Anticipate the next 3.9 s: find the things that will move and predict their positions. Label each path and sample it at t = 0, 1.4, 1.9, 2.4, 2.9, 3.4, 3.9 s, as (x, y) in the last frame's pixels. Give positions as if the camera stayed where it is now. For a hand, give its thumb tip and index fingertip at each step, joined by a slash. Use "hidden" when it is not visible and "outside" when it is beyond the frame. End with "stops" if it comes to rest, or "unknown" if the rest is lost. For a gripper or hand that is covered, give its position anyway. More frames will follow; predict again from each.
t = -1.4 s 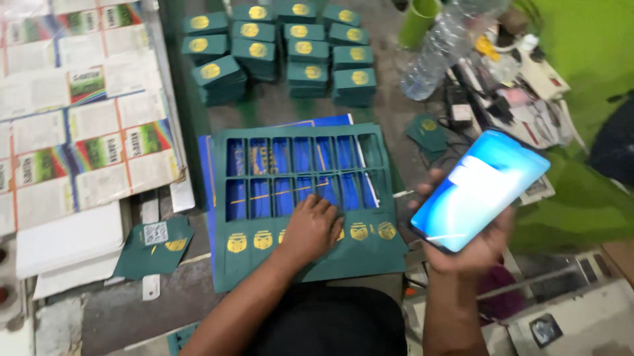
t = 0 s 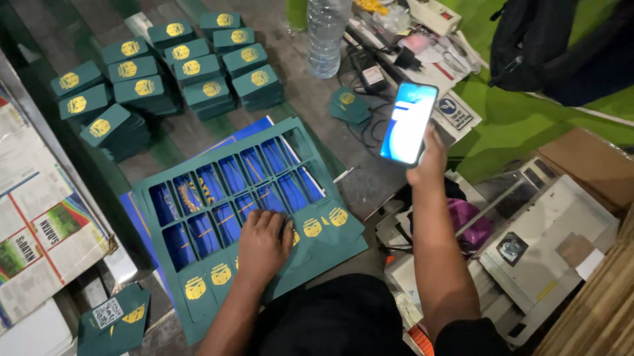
smartphone: (408, 124) (374, 149) stops
stack of green die-cut sheets: (248, 220) (248, 220) (248, 220) (247, 225) (242, 227) (247, 233) (241, 233)
left hand: (290, 224)/(284, 219) (287, 225)/(283, 221) (281, 283)/(269, 259) (263, 318)/(244, 283) (261, 325)/(237, 292) (231, 353)/(206, 322) outside/(189, 334)
right hand: (432, 126)/(421, 119) (379, 187)/(380, 178) (346, 238)/(351, 207) (345, 252)/(348, 217) (354, 273)/(337, 217) (354, 283)/(340, 230) (348, 285)/(338, 233)

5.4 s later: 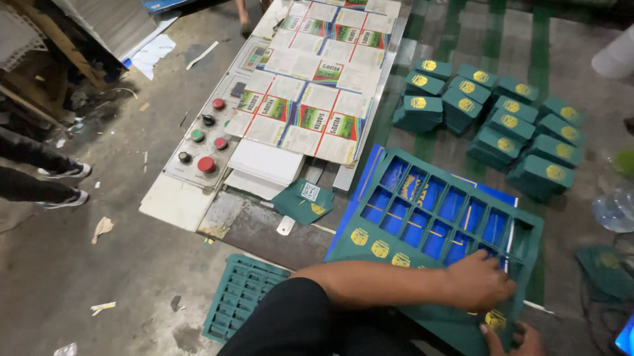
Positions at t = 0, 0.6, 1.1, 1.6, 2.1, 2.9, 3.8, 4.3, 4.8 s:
stack of green die-cut sheets: (436, 242) (433, 246) (440, 253) (443, 243) (443, 243) (446, 240) (440, 255) stops
bundle of green printed tags: hidden hidden hidden (503, 339) (506, 340) (513, 338) (522, 321) (520, 316) (429, 299)
left hand: (493, 302)/(499, 291) (509, 310)/(497, 292) (508, 321)/(499, 312) (520, 305)/(510, 295) (523, 302)/(517, 295) (527, 294)/(518, 293) (520, 314)/(524, 298) (513, 259)/(525, 257) (418, 309)/(433, 273)
right hand: (488, 327)/(522, 327) (491, 332)/(518, 329) (495, 344)/(519, 334) (495, 333)/(524, 325) (518, 320)/(508, 311) (545, 318)/(515, 326) (564, 332)/(541, 324) (514, 328)/(514, 311) (436, 315)/(443, 297)

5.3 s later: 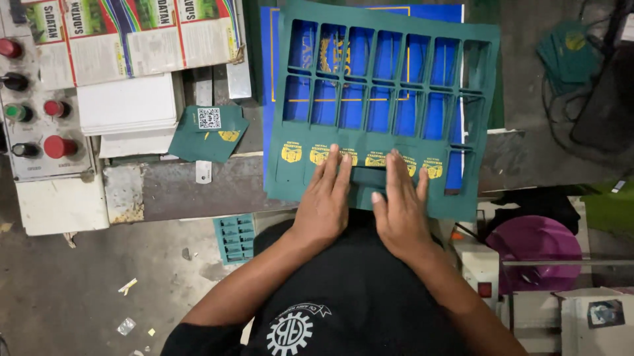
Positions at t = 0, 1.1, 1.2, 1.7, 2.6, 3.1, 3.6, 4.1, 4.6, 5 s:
bundle of green printed tags: (368, 178) (370, 173) (371, 174) (372, 185) (358, 188) (357, 188) (353, 189) (351, 190) (351, 189) (367, 189)
left hand: (344, 193)/(346, 156) (342, 136)/(342, 156) (344, 137)/(345, 157) (348, 142)/(368, 162) (350, 146)/(370, 172) (351, 146)/(369, 175) (351, 146)/(368, 175) (351, 147)/(367, 177) (353, 147)/(367, 177) (344, 150)/(363, 166)
right hand: (374, 194)/(390, 157) (397, 185)/(389, 165) (399, 185)/(389, 166) (393, 196)/(389, 176) (388, 201)/(382, 180) (389, 201)/(382, 187) (390, 198)/(381, 186) (390, 199)/(384, 192) (391, 197)/(383, 191) (400, 195)/(389, 187)

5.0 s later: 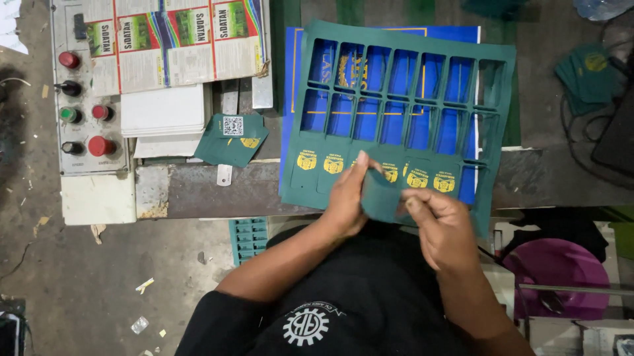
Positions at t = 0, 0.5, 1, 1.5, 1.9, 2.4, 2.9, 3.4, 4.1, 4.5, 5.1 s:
bundle of green printed tags: (379, 196) (390, 192) (396, 182) (403, 159) (436, 157) outside outside outside stops
left hand: (358, 157)/(377, 174) (372, 199)/(369, 174) (373, 189)/(369, 165) (398, 176)/(389, 162) (415, 171)/(411, 148) outside/(384, 5) outside outside outside (433, 93)/(426, 89) (407, 139)/(407, 118)
right hand: (411, 203)/(401, 194) (412, 203)/(411, 179) (420, 195)/(426, 168) (419, 183)/(431, 148) (450, 168)/(456, 142) (419, 156)/(445, 120) (414, 154)/(429, 129) (413, 155)/(424, 134) (414, 152)/(421, 133) (420, 151)/(426, 137) (456, 170)/(471, 157)

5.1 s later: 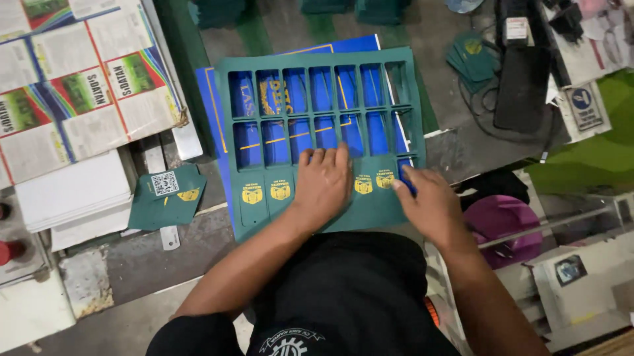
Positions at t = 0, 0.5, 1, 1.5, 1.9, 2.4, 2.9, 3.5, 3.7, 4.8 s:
stack of green die-cut sheets: (323, 143) (334, 141) (335, 138) (337, 138) (331, 138) (324, 138) (326, 132) (321, 131) (326, 131) (333, 132)
bundle of green printed tags: (386, 188) (398, 185) (400, 187) (400, 191) (401, 181) (397, 188) (406, 182) (374, 140) (373, 137) (340, 167)
left hand: (348, 164)/(343, 146) (345, 164)/(345, 153) (346, 163)/(344, 156) (353, 161)/(343, 152) (350, 159)/(340, 150) (383, 206)/(400, 169) (383, 193)/(399, 174) (373, 143)/(367, 135) (370, 130)/(367, 130) (329, 169)/(328, 161)
right hand: (397, 181)/(406, 165) (396, 177)/(394, 173) (398, 156)/(388, 163) (409, 141)/(387, 158) (400, 141)/(397, 181) (393, 140)/(377, 158) (408, 134)/(376, 150) (416, 138)/(374, 165) (416, 139)/(377, 166) (395, 157)/(393, 159)

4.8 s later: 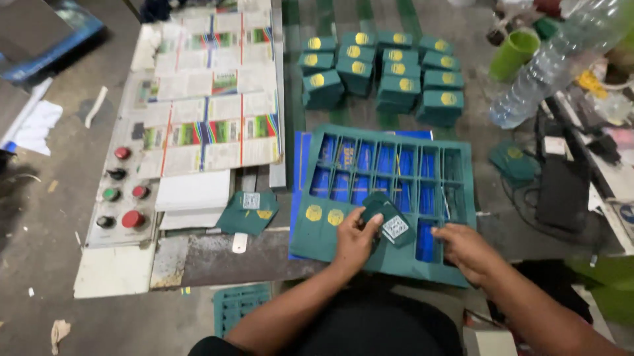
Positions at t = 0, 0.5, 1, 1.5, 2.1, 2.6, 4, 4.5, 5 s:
bundle of green printed tags: (388, 220) (387, 227) (358, 240) (366, 244) (364, 244) (369, 243) (361, 270) stops
left hand: (380, 219)/(379, 214) (378, 227)/(376, 220) (353, 246)/(334, 213) (356, 257)/(350, 226) (352, 254)/(341, 228) (347, 252)/(346, 231) (347, 233)/(365, 255) stops
right hand: (436, 230)/(434, 233) (447, 253)/(447, 236) (371, 250)/(368, 227) (375, 256)/(381, 220) (377, 254)/(382, 229) (384, 254)/(383, 232) (389, 274)/(380, 273) (391, 270)/(386, 267) (391, 269)/(384, 268)

